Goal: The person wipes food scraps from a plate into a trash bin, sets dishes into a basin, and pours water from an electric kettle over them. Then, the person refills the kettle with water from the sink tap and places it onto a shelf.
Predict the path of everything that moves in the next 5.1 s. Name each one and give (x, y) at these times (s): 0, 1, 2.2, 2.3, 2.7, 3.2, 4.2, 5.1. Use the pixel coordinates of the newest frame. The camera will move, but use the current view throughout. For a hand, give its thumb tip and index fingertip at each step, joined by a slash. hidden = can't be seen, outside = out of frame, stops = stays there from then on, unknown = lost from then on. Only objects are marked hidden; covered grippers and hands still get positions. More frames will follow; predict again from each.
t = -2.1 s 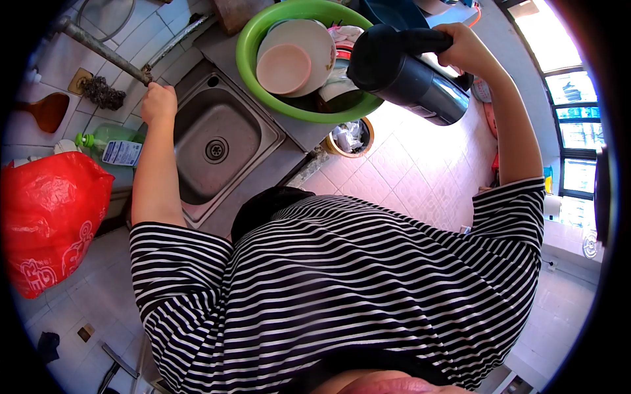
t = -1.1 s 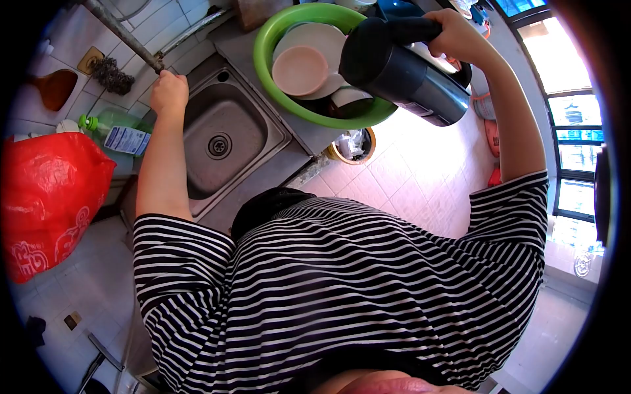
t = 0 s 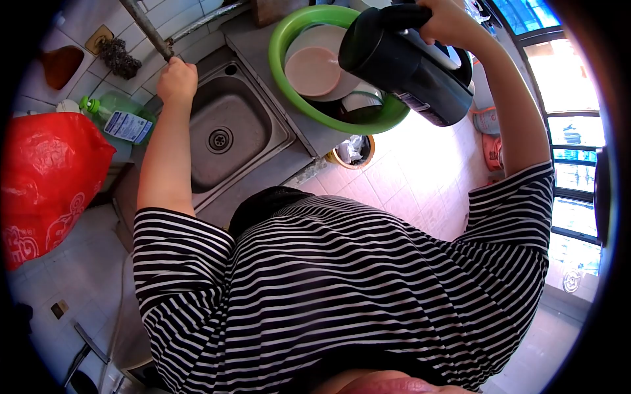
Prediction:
black electric kettle: (404, 65) (436, 71) (450, 80) (453, 93) (344, 145) (181, 150) (202, 114) (200, 118)
left hand: (187, 63)/(176, 68) (187, 63)/(176, 68) (189, 63)/(176, 67) (191, 62)/(176, 67) (158, 45)/(144, 36) (169, 138)/(159, 147) (184, 100)/(188, 83) (187, 59)/(177, 81)
right hand: (432, 36)/(423, 27) (458, 47)/(450, 33) (496, 75)/(494, 60) (504, 100)/(508, 91) (430, 194)/(451, 168) (210, 169)/(213, 157) (208, 136)/(213, 126) (213, 141)/(218, 131)

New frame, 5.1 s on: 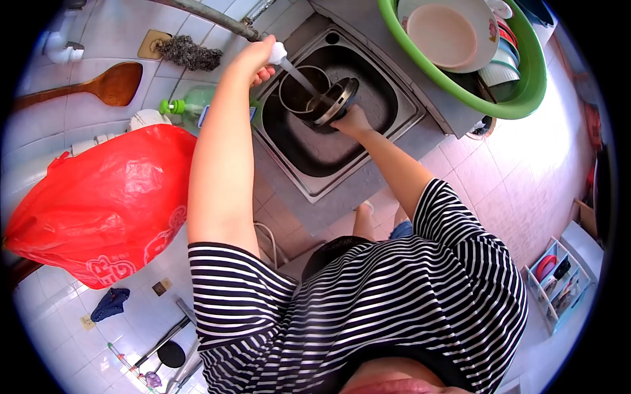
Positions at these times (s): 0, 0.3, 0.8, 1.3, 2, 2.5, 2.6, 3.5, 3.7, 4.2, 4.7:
left hand: (276, 36)/(272, 62) (268, 44)/(275, 73) (268, 53)/(288, 75) (269, 39)/(258, 58) (275, 37)/(278, 73) (290, 38)/(274, 64) (291, 40)/(271, 65) (278, 63)/(271, 48) (271, 62)/(274, 43) (280, 41)/(264, 66) (290, 41)/(277, 61)

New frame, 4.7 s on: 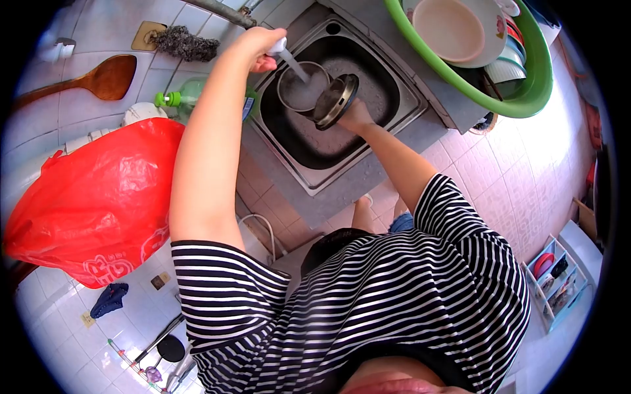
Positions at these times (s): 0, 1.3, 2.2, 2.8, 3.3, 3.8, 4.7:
black electric kettle: (312, 92) (322, 143) (569, 163) (579, 148) (588, 136) (589, 129) hidden
left hand: (290, 30)/(276, 51) (257, 123)/(242, 104) (272, 27)/(264, 40) unknown
right hand: (336, 115)/(334, 102) (384, 181)/(382, 161) (590, 207)/(594, 188) unknown

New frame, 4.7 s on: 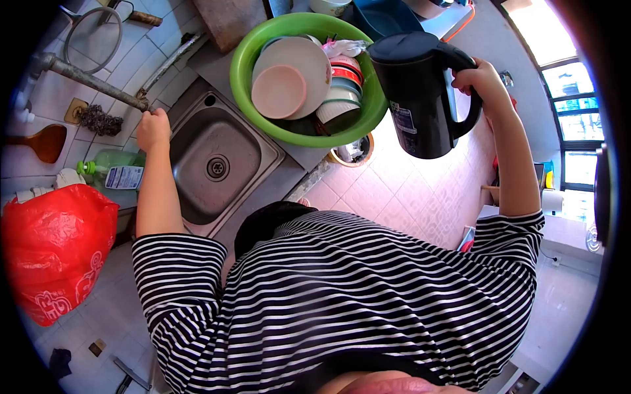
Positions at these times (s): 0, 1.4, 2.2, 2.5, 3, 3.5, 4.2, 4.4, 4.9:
black electric kettle: (418, 94) (416, 129) (237, 196) (175, 183) (185, 164) (192, 158) stops
left hand: (155, 111)/(153, 118) (157, 110)/(152, 117) (208, 221)/(196, 209) (161, 199)/(149, 203) (210, 202)/(198, 192) (163, 127)/(157, 119) (167, 109)/(161, 131) (167, 109)/(162, 130) (169, 117)/(164, 127)
right hand: (457, 80)/(457, 74) (459, 149)/(462, 136) (272, 231)/(272, 212) (214, 210)/(214, 200) (204, 178)/(204, 170) (212, 174)/(210, 162) (209, 174)/(210, 166) stops

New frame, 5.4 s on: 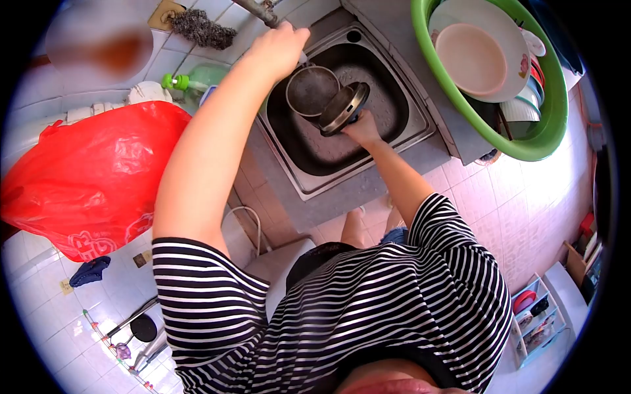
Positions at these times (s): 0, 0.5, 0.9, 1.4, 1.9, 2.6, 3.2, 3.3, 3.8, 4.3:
black electric kettle: (321, 98) (311, 102) (404, 193) (483, 354) (448, 392) (515, 383) hidden hidden hidden hidden
left hand: (291, 50)/(301, 35) (353, 140)/(359, 131) (352, 247)/(353, 245) (433, 315)/(430, 303) (513, 371)/(513, 367) unknown
right hand: (341, 125)/(341, 113) (364, 147)/(363, 133) (443, 234)/(442, 207) (449, 371)/(460, 368) outside (502, 392)/(502, 393) unknown

